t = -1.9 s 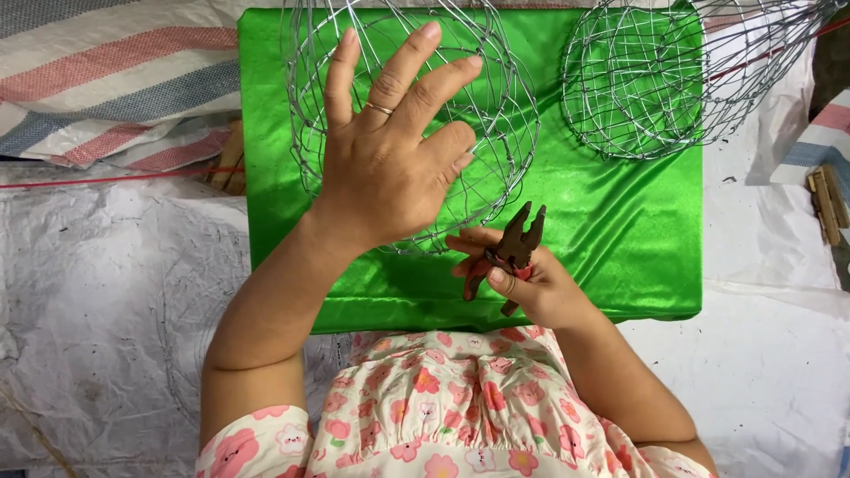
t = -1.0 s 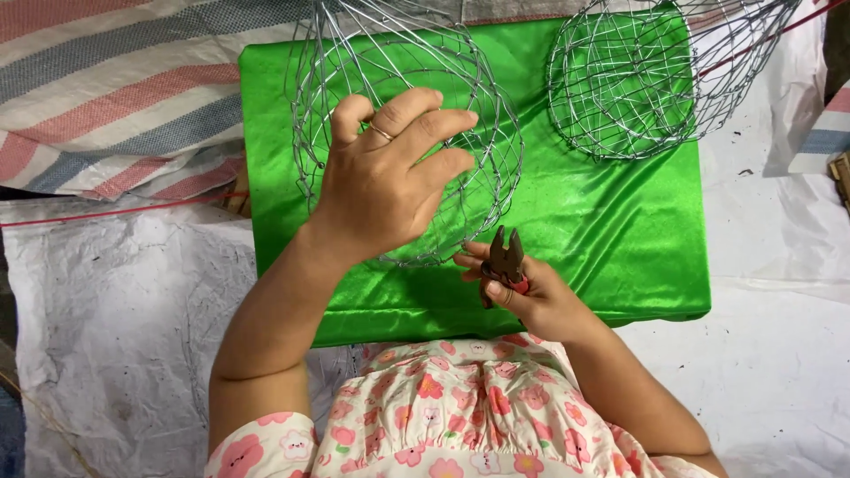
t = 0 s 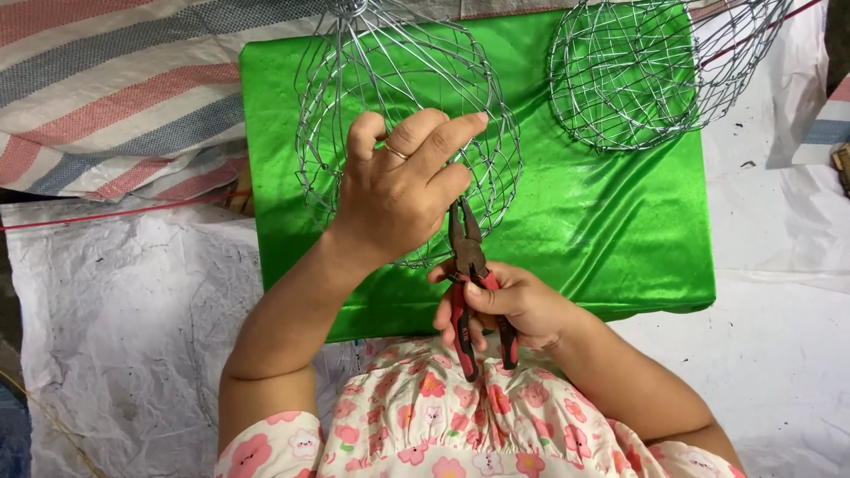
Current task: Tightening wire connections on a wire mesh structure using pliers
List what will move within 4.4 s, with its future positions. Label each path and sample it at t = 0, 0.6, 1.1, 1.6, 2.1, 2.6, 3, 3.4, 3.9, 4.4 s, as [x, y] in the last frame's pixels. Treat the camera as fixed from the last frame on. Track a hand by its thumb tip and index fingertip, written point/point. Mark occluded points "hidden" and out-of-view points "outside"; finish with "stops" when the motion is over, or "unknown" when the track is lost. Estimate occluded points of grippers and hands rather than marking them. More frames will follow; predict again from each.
silver wire mesh basket: [409, 133] [396, 129] [313, 124] [301, 115] [308, 122] [310, 126] [325, 134] [388, 116] [408, 125] [430, 126]
red and black pliers: [471, 271] [475, 292] [511, 279] [495, 278] [489, 273] [495, 268] [491, 270] [489, 276] [486, 282] [538, 277]
left hand: [466, 164]/[453, 177] [452, 174]/[441, 191] [315, 164]/[281, 163] [300, 133]/[299, 144] [311, 161]/[303, 175] [310, 171]/[312, 184] [346, 178]/[325, 202] [366, 212]/[348, 226] [407, 203]/[382, 221] [444, 210]/[411, 221]
right hand: [467, 285]/[435, 278] [474, 318]/[440, 295] [501, 302]/[475, 272] [486, 297]/[468, 268] [478, 285]/[463, 264] [485, 281]/[469, 264] [481, 280]/[465, 265] [479, 286]/[462, 269] [475, 291]/[459, 274] [522, 302]/[521, 262]

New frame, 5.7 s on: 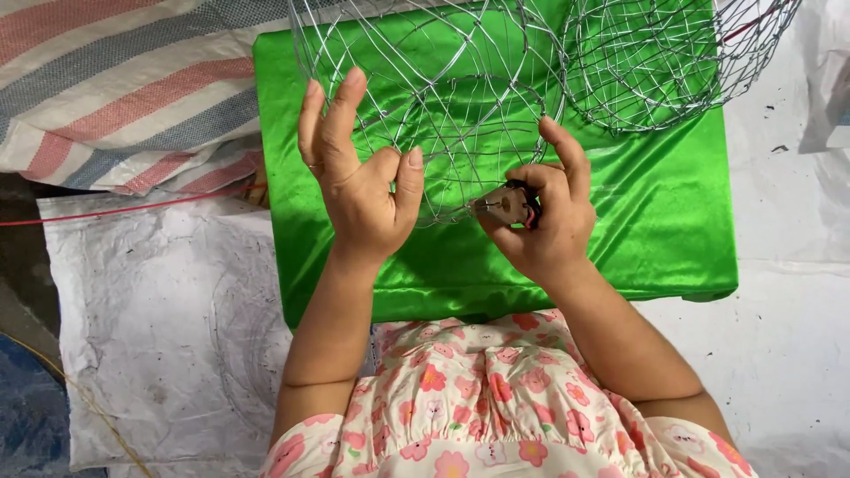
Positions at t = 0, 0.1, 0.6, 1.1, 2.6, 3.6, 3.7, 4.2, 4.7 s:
red and black pliers: [515, 206] [515, 207] [524, 217] [530, 237] [488, 238] [500, 262] [501, 247] [502, 236] [502, 234]
left hand: [421, 151]/[411, 169] [423, 152]/[413, 172] [417, 157]/[405, 179] [456, 164]/[393, 177] [470, 168]/[400, 187] [482, 153]/[410, 172] [493, 154]/[418, 174] [515, 160]/[452, 171] [518, 163]/[454, 171]
right hand: [486, 201]/[516, 174] [491, 201]/[515, 175] [486, 212]/[515, 185] [493, 254]/[500, 232] [456, 254]/[453, 227] [489, 289]/[479, 260] [499, 276]/[498, 243] [499, 259]/[502, 231] [495, 251]/[499, 234]

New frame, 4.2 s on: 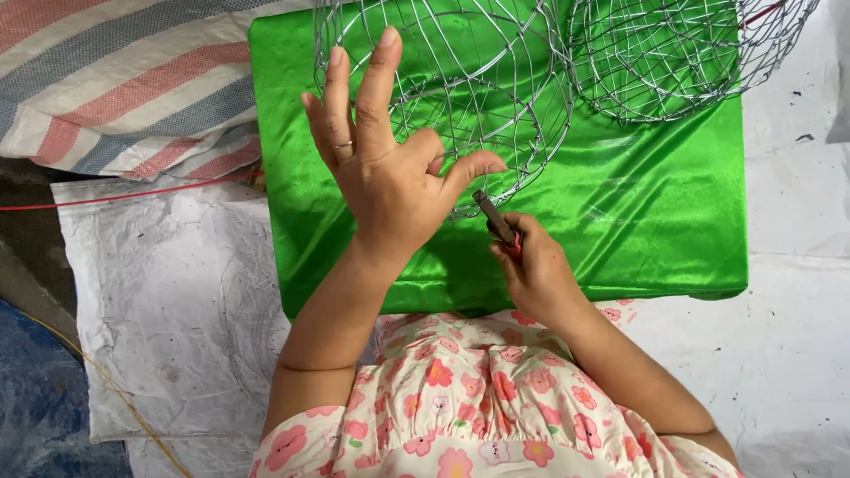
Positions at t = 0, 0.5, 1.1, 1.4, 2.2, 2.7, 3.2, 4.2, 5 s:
silver wire mesh basket: [446, 82] [449, 81] [451, 84] [455, 85] [469, 95] [474, 94] [476, 94] [480, 115] [481, 113]
red and black pliers: [501, 227] [501, 225] [503, 227] [509, 229] [547, 234] [548, 215] [551, 212] [593, 202] [586, 208]
left hand: [512, 150]/[446, 161] [516, 154]/[448, 161] [521, 155]/[454, 163] [532, 152]/[465, 160] [524, 178]/[477, 183] [529, 191]/[486, 191] [534, 190]/[492, 191] [529, 222]/[496, 223] [525, 221]/[492, 225]
right hand: [497, 252]/[501, 222] [493, 243]/[497, 225] [476, 248]/[495, 240] [490, 251]/[506, 249] [534, 264]/[525, 242] [540, 240]/[543, 219] [550, 238]/[558, 217] [627, 189]/[632, 178] [609, 197]/[630, 186]

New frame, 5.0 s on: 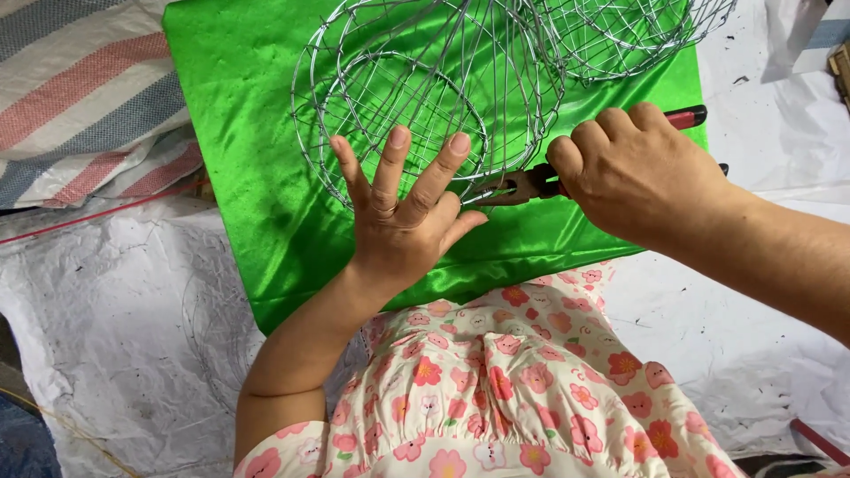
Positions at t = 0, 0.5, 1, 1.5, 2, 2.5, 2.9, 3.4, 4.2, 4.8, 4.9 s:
silver wire mesh basket: [425, 88] [428, 85] [426, 89] [428, 88] [429, 88] [428, 88] [427, 89] [430, 89] [392, 72] [379, 66] [394, 82]
red and black pliers: [547, 179] [543, 175] [544, 178] [544, 174] [542, 176] [542, 180] [542, 180] [542, 182] [581, 226] [564, 217] [562, 218]
left hand: [487, 200]/[453, 209] [484, 200]/[451, 207] [488, 199]/[456, 207] [489, 198]/[457, 208] [488, 198]/[457, 208] [487, 198]/[455, 208] [486, 199]/[455, 209] [482, 199]/[450, 207] [453, 154]/[403, 175] [406, 164]/[373, 183] [428, 188]/[389, 199]
right hand: [569, 165]/[589, 151] [577, 142]/[594, 143] [591, 145]/[576, 117] [589, 143]/[585, 126] [585, 143]/[581, 133] [576, 163]/[589, 149] [577, 154]/[592, 149] [580, 161]/[592, 148] [593, 241]/[581, 213] [543, 240]/[529, 200] [541, 240]/[527, 199]

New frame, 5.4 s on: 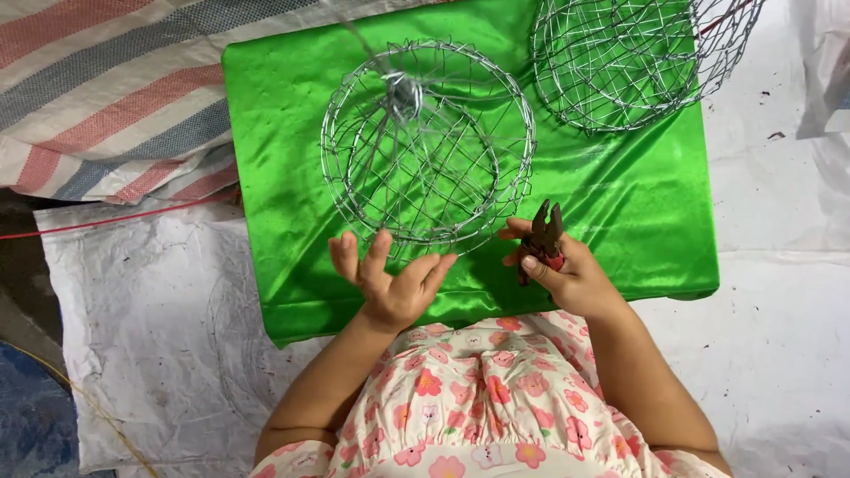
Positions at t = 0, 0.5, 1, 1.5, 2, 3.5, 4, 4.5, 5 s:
silver wire mesh basket: [426, 143] [429, 138] [419, 127] [389, 119] [360, 118] [388, 145] [385, 143] [383, 138] [395, 132]
red and black pliers: [543, 246] [541, 249] [559, 231] [560, 230] [564, 231] [571, 220] stops
left hand: [451, 253]/[434, 257] [460, 242]/[454, 230] [444, 219]/[431, 226] [366, 188]/[364, 204] [314, 180]/[320, 196] [403, 222]/[381, 238] [375, 228]/[389, 202] [362, 225]/[379, 193] [373, 213]/[384, 210]
right hand: [525, 261]/[513, 223] [521, 262]/[508, 227] [543, 241]/[532, 207] [543, 244]/[528, 209] [548, 245]/[534, 210] [558, 233]/[544, 197] stops

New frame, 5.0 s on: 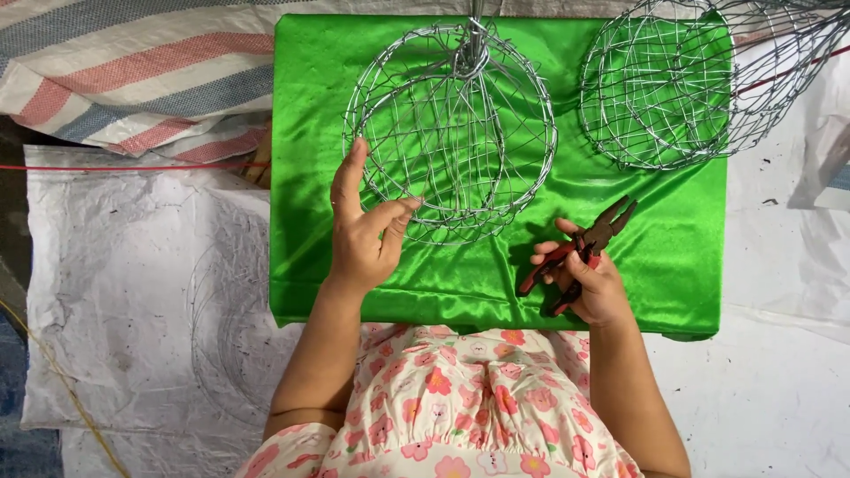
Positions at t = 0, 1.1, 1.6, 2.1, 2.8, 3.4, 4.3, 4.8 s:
silver wire mesh basket: [449, 127] [455, 124] [456, 103] [412, 59] [393, 48] [414, 85] [447, 121] [438, 114]
left hand: [411, 202]/[422, 201] [446, 250]/[443, 225] [454, 224]/[457, 221] [422, 180]/[428, 184] [413, 163]/[422, 147] [418, 203]/[422, 183] [432, 245]/[437, 235] [430, 239]/[396, 214]

